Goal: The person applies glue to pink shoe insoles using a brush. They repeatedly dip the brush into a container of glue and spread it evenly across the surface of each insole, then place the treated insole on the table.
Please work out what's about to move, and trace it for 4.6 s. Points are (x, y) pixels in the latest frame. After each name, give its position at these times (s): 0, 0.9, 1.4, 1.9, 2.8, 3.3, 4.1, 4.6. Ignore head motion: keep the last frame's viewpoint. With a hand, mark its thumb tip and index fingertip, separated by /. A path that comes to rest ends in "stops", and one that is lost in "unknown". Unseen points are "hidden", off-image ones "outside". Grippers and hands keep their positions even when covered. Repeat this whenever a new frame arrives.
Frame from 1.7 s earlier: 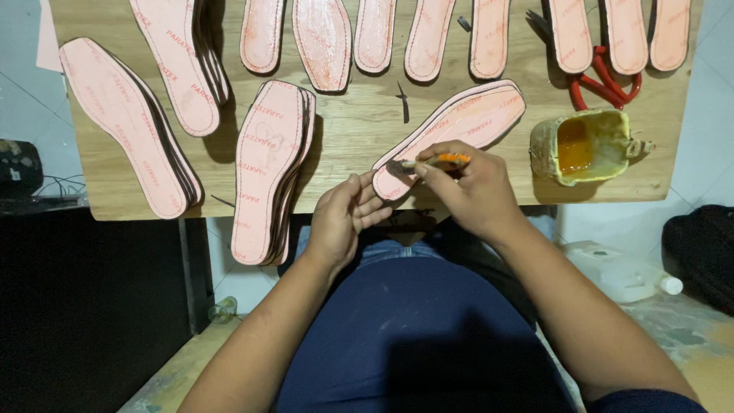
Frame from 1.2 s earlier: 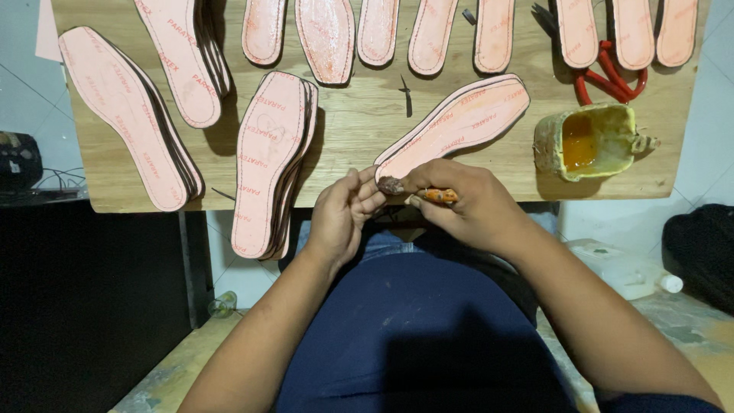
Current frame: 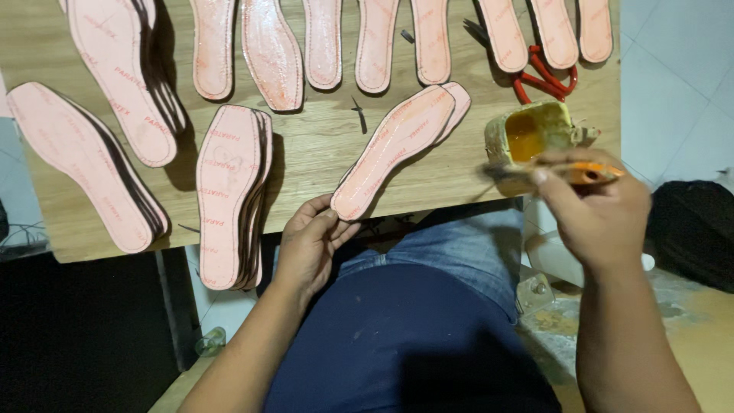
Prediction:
orange-handled glue brush: (550, 173) (480, 136) (451, 154) (474, 119) (408, 201) (389, 233) (455, 128) (464, 112)
right hand: (544, 163)/(552, 152) (471, 137)/(477, 133) (441, 151)/(456, 151) (464, 118)/(472, 113) (404, 202)/(410, 194) (386, 245)/(389, 232) (446, 123)/(454, 117) (453, 103)/(460, 98)

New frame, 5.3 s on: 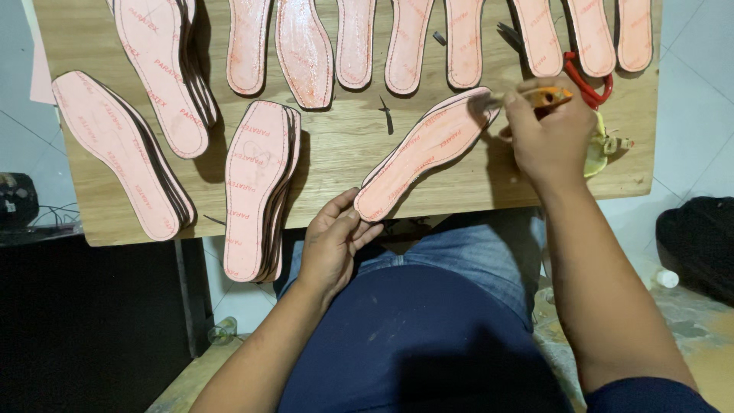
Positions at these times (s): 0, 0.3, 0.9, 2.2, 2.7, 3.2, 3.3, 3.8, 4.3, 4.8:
orange-handled glue brush: (522, 100) (527, 114) (516, 138) (563, 203) (592, 194) (599, 173) (596, 171) (636, 162) (634, 156) (602, 153)
pink insole: (420, 153) (420, 153) (418, 152) (431, 131) outside outside outside outside hidden hidden
pink insole: (459, 96) (459, 96) (459, 96) (459, 96) (459, 96) (459, 96) (459, 96) (459, 96) (476, 133) (434, 163)
left hand: (355, 207)/(362, 191) (355, 205)/(363, 188) (350, 206)/(355, 188) (359, 195)/(364, 174) outside outside outside (430, 27)/(422, 26) (393, 205)/(381, 165) (365, 209)/(354, 185)
right hand: (511, 87)/(522, 83) (518, 109)/(528, 102) (510, 140)/(516, 136) (562, 212)/(569, 202) (592, 204)/(600, 193) (602, 183)/(610, 169) (600, 179)/(608, 167) (628, 165)/(646, 149) (619, 160)/(633, 151) (591, 160)/(606, 146)

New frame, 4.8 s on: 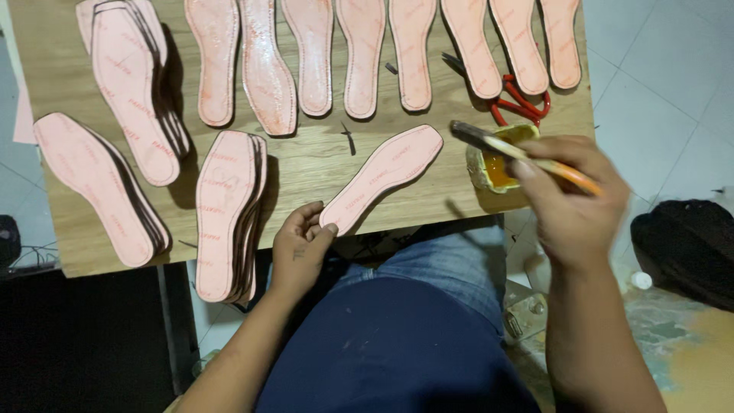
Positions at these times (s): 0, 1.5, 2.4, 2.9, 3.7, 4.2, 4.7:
orange-handled glue brush: (524, 158) (458, 126) (461, 129) (406, 150) (363, 197) (342, 221) (362, 231)
left hand: (333, 225)/(323, 203) (333, 229)/(330, 209) (332, 227)/(327, 208) (325, 228)/(331, 211) (326, 225)/(332, 208) (313, 222)/(329, 206) (322, 219)/(336, 210)
right hand: (515, 165)/(527, 152) (450, 115)/(463, 110) (451, 119)/(466, 114) (398, 142)/(411, 139) (363, 195)/(372, 186) (339, 233)/(338, 219) (362, 244)/(362, 230)

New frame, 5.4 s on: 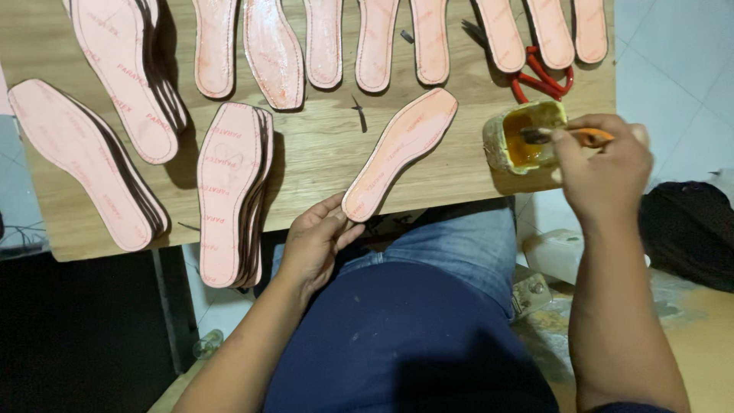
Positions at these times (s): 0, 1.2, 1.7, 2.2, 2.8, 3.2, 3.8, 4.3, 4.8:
orange-handled glue brush: (568, 137) (473, 127) (454, 153) (454, 140) (464, 128) (423, 196) (399, 233) (394, 227) (402, 196)
left hand: (345, 213)/(351, 194) (338, 223)/(344, 207) (338, 222)/(346, 209) (341, 223)/(346, 209) (345, 221)/(349, 206) stops
right hand: (562, 139)/(576, 134) (466, 131)/(479, 127) (447, 156)/(460, 149) (449, 138)/(466, 133) (456, 128)/(471, 124) (418, 195)/(428, 186) (397, 245)/(402, 235) (393, 236)/(400, 221) (401, 201)/(412, 188)

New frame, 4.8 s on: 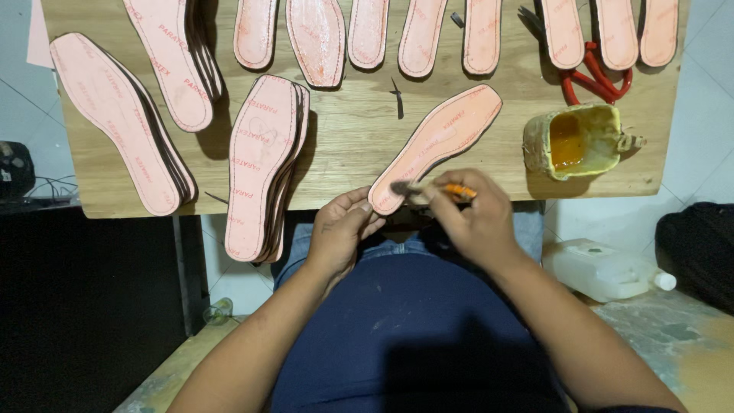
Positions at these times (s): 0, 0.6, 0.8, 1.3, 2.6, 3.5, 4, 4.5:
orange-handled glue brush: (434, 190) (425, 192) (518, 120) (658, 130) (625, 169) (565, 210) (546, 201) (535, 198)
pink insole: (434, 143) (433, 144) (432, 146) (454, 43) outside hidden hidden hidden
thick stack of pink insoles: (266, 168) (266, 168) (266, 168) (266, 168) (266, 168) (250, 180) (264, 178) (264, 178)
left hand: (368, 202)/(377, 191) (369, 202)/(376, 190) (368, 202)/(375, 190) (391, 123)/(391, 97) outside (232, 251)/(209, 237) (179, 237)/(200, 241) (174, 162)/(142, 161)
right hand: (432, 195)/(445, 182) (425, 201)/(430, 190) (509, 117)/(520, 111) (679, 136)/(709, 121) (640, 177)/(647, 165) (596, 213)/(583, 200) (569, 199)/(560, 189) (555, 199)/(546, 183)

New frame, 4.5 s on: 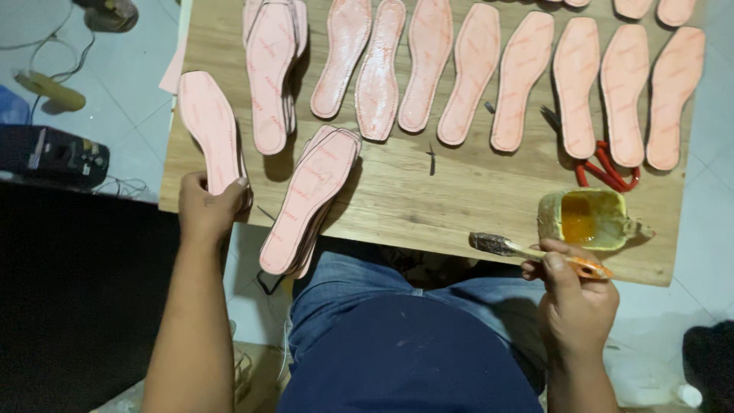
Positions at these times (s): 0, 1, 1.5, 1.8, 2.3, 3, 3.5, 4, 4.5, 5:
orange-handled glue brush: (539, 256) (616, 221) (617, 247) (593, 212) (530, 170) (535, 186) (540, 195) (565, 199) (526, 207) (514, 179)
stack of pink insoles: (214, 140) (439, 213) (440, 209) (435, 212) (434, 213) (436, 209) (445, 205) (445, 207) (447, 204) (444, 211)
left hand: (246, 172)/(221, 167) (400, 263)/(398, 222) (404, 239)/(396, 206) (396, 249)/(387, 208) (394, 247)/(387, 211) (396, 246)/(389, 209) (407, 241)/(398, 204) (400, 254)/(386, 197) (393, 250)/(383, 210) (394, 258)/(388, 218)
right hand: (557, 258)/(551, 244) (608, 220)/(619, 216) (657, 243)/(643, 236) (581, 207)/(591, 199) (510, 163)/(519, 161) (522, 182)/(531, 179) (521, 191)/(528, 188) (544, 197)/(557, 193) (500, 206)/(505, 203) (500, 174)/(508, 175)

